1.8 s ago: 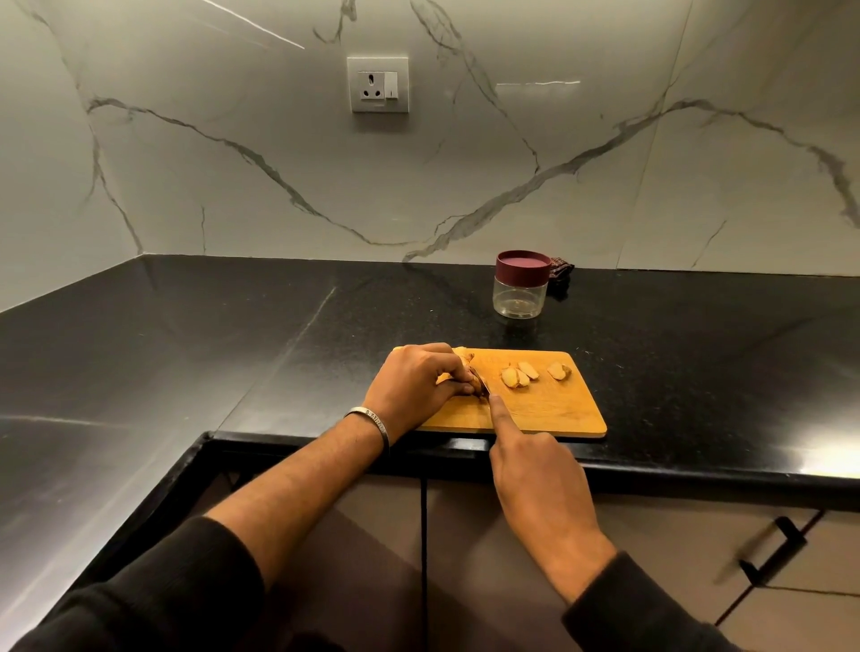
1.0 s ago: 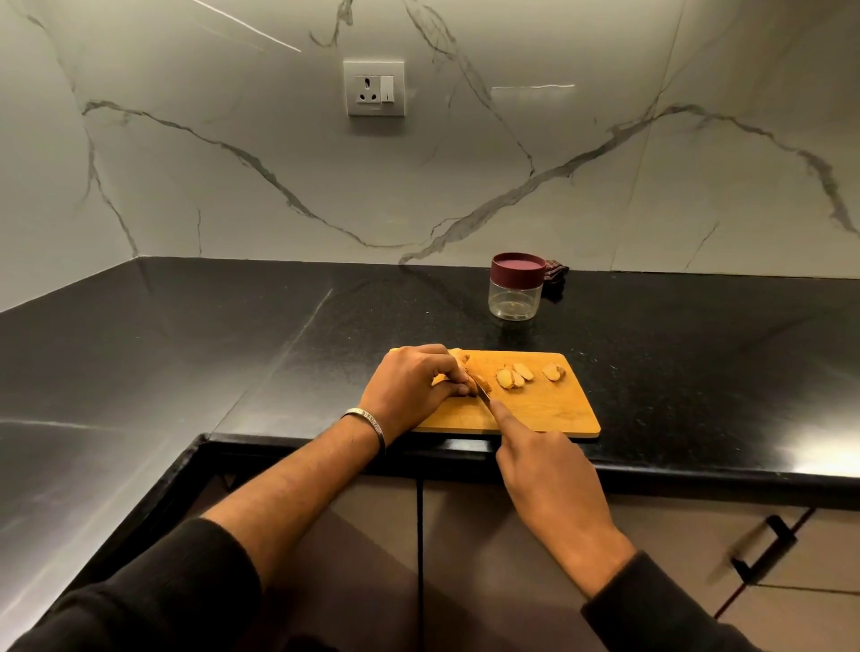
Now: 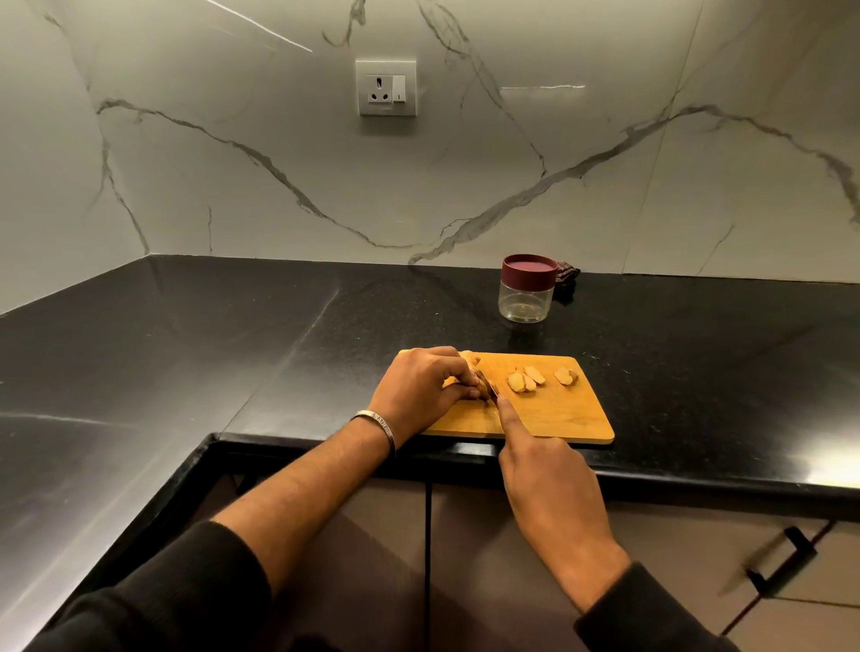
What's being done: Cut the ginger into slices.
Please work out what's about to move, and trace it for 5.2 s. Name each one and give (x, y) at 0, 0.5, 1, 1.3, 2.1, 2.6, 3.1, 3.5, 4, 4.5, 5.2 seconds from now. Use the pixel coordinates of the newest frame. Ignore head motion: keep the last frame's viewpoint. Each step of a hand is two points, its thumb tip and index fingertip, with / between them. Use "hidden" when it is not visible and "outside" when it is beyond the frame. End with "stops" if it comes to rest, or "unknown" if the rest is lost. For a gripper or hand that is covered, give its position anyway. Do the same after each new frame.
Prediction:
green-handled knife: (492, 391) (490, 390) (490, 398) (510, 393) (515, 398) stops
round ginger slice: hidden hidden (492, 384) (513, 384) stops
left hand: (479, 390)/(474, 387) (480, 390)/(473, 388) (480, 391)/(474, 388) (480, 392)/(475, 387) (478, 390)/(475, 378) (484, 380)/(478, 371) (482, 371)/(482, 352) (473, 376)/(486, 363) (465, 378)/(484, 369) (459, 376)/(480, 374) (471, 395)/(479, 379)
right hand: (499, 428)/(508, 371) (495, 423)/(502, 369) (498, 424)/(498, 377) (521, 422)/(520, 374) (527, 420)/(527, 374) (529, 423)/(526, 376) stops

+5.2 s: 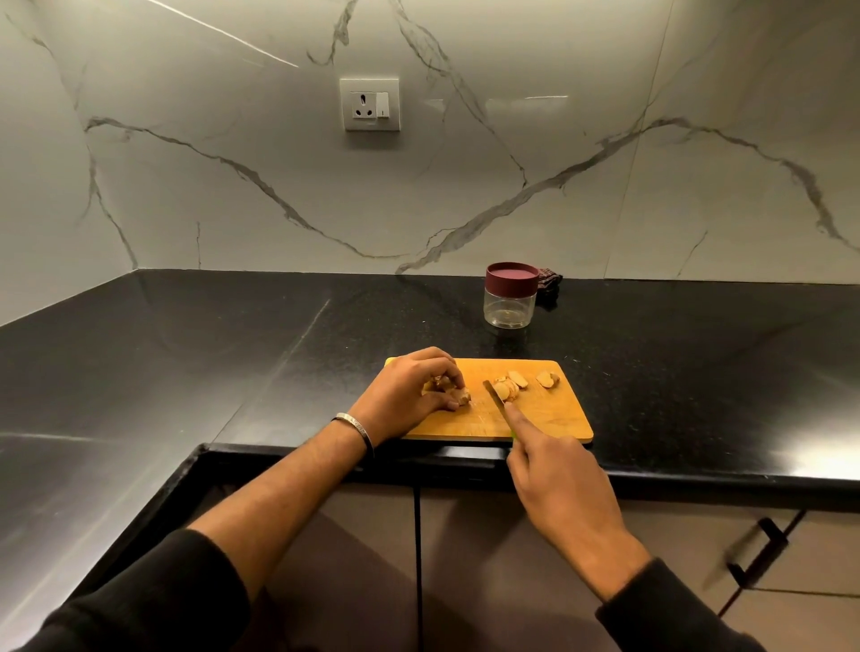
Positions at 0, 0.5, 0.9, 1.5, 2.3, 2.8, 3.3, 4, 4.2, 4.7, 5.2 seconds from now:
green-handled knife: (497, 401) (480, 396) (476, 395) (476, 395) (466, 386) (465, 391) (471, 406) (471, 405) (472, 405) (467, 394) (464, 388)
right hand: (511, 429)/(509, 380) (490, 419)/(489, 372) (486, 419)/(484, 370) (486, 419)/(486, 370) (476, 406)/(472, 365) (480, 417)/(473, 369) (483, 431)/(478, 381) (479, 433)/(481, 383) (482, 438)/(484, 384) (476, 417)/(477, 369) (475, 408)/(471, 367)

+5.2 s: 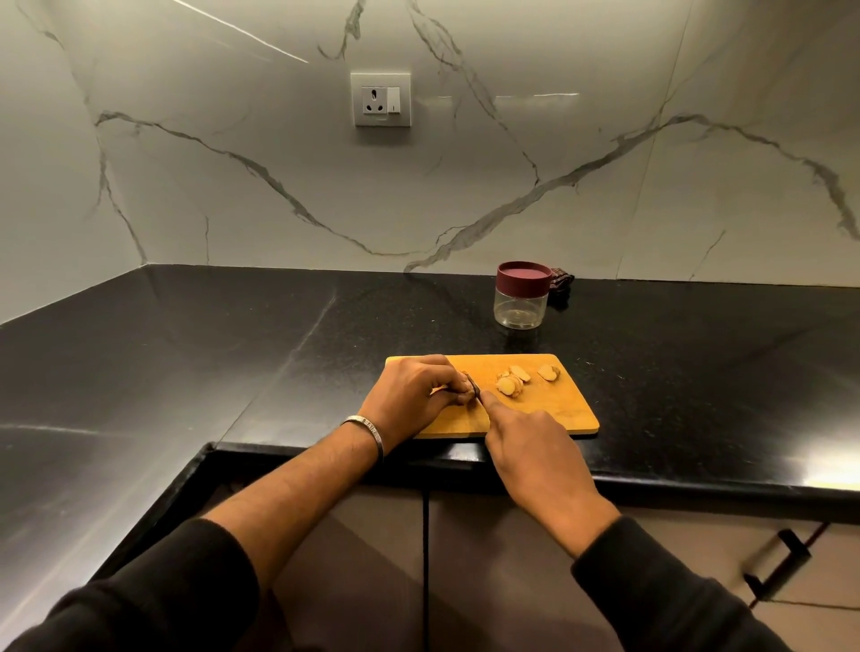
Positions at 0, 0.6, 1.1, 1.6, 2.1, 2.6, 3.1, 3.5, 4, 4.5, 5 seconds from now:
green-handled knife: (476, 390) (475, 388) (471, 385) (480, 401) (486, 391) (475, 378) (473, 391) (479, 378) (498, 337) (516, 375) (539, 371)
left hand: (466, 397)/(468, 393) (466, 395)/(467, 390) (465, 395)/(467, 390) (465, 395)/(465, 391) (468, 394)/(467, 391) (467, 394)/(466, 389) (465, 392)/(464, 388) (468, 391)/(465, 388) (466, 389)/(466, 386) (459, 368)/(456, 368) (480, 368)/(467, 360)
right hand: (487, 410)/(483, 368) (483, 410)/(486, 361) (484, 405)/(477, 363) (495, 424)/(486, 377) (504, 413)/(495, 370) (490, 401)/(481, 361) (489, 402)/(471, 368) (489, 389)/(476, 354) (516, 352)/(521, 357) (529, 388)/(530, 382) (552, 399)/(555, 395)

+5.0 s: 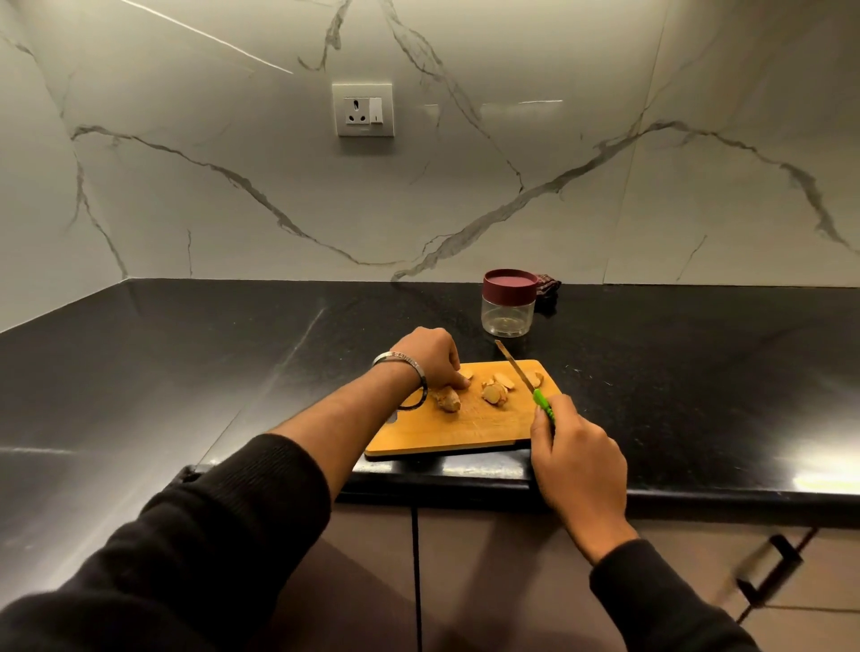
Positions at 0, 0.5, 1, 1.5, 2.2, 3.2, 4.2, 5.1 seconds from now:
green-handled knife: (527, 382) (529, 385) (529, 384) (527, 386) (471, 412) (458, 400) (446, 388) (464, 420)
long ginger slice: (464, 375) (487, 362) (496, 374) stops
left hand: (468, 379)/(455, 371) (479, 357)/(481, 354) (474, 345)/(475, 345) (446, 401)/(452, 389) (443, 403)/(445, 398) (440, 402)/(446, 397) (442, 403)/(447, 398) (448, 402)/(444, 399)
right hand: (540, 410)/(543, 405) (541, 409)/(544, 408) (540, 412)/(543, 406) (539, 412)/(540, 409) (485, 433)/(478, 386) (470, 428)/(467, 375) (458, 416)/(455, 370) (483, 444)/(475, 392)

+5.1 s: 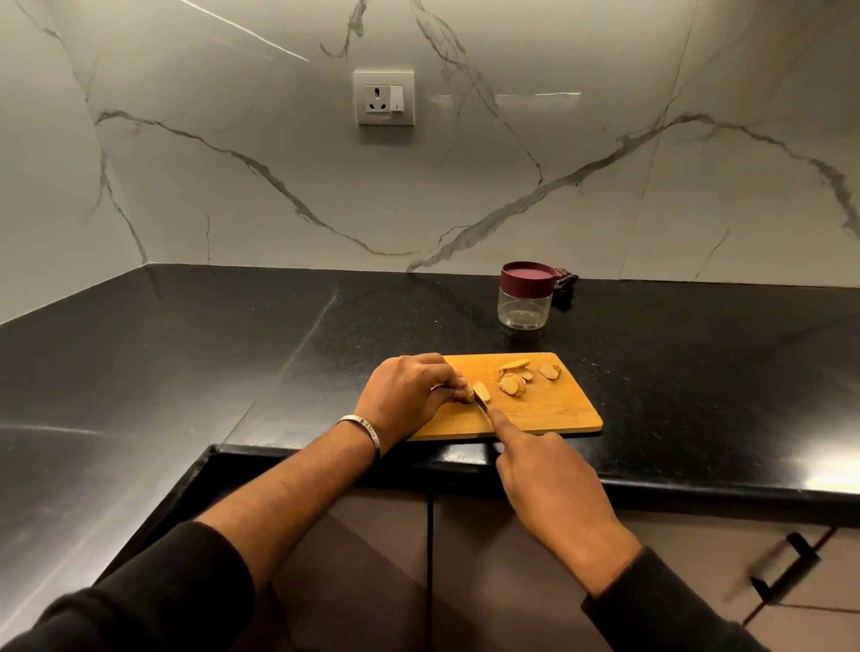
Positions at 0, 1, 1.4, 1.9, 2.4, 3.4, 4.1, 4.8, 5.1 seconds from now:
green-handled knife: (484, 409) (478, 391) (477, 390) (476, 389) (475, 388) (473, 390) (467, 386) (473, 401) (475, 403)
right hand: (502, 433)/(494, 381) (486, 421)/(489, 368) (487, 418)/(488, 367) (483, 420)/(486, 365) (481, 418)/(486, 366) (478, 420)/(485, 365) (472, 410)/(476, 359) (483, 437)/(481, 380) (484, 433)/(487, 379)

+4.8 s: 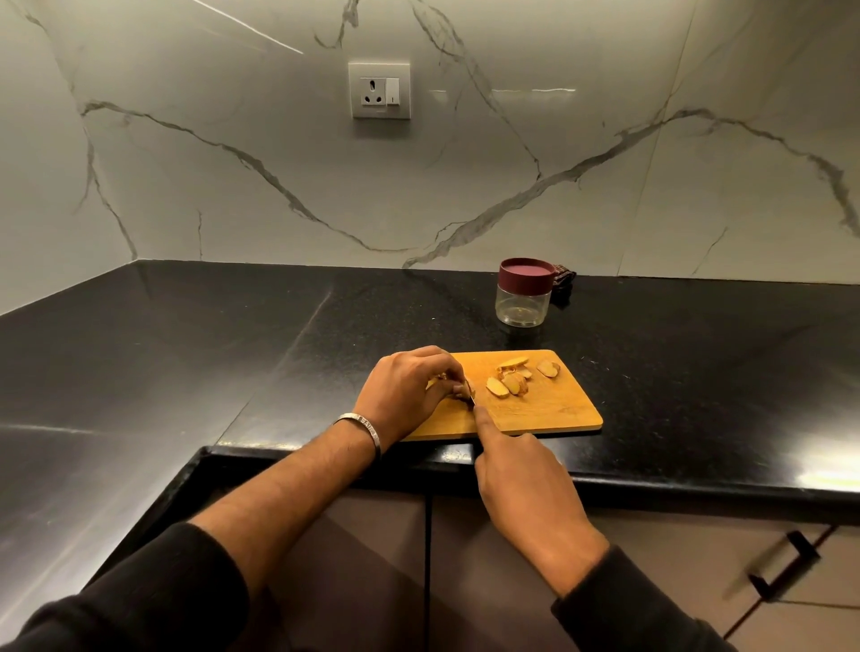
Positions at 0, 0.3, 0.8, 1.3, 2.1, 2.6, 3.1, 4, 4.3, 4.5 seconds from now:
green-handled knife: (473, 401) (474, 402) (471, 390) (464, 379) (476, 398) (502, 390) (508, 388) (487, 407) (494, 402) (500, 399)
oval ginger slice: (497, 387) (497, 387) (497, 387) (497, 387) (497, 387) (516, 381) stops
large oval ginger slice: hidden hidden hidden hidden (471, 385) (497, 376) (495, 376) (485, 380) (490, 379) (492, 377)
right hand: (483, 437)/(481, 379) (484, 433)/(487, 378) (475, 422)/(481, 362) (471, 406)/(469, 354) (490, 426)/(483, 377) (511, 405)/(503, 354) (518, 400)/(510, 361) (497, 419)/(489, 371) (506, 415)/(500, 369) (515, 411)/(507, 366)

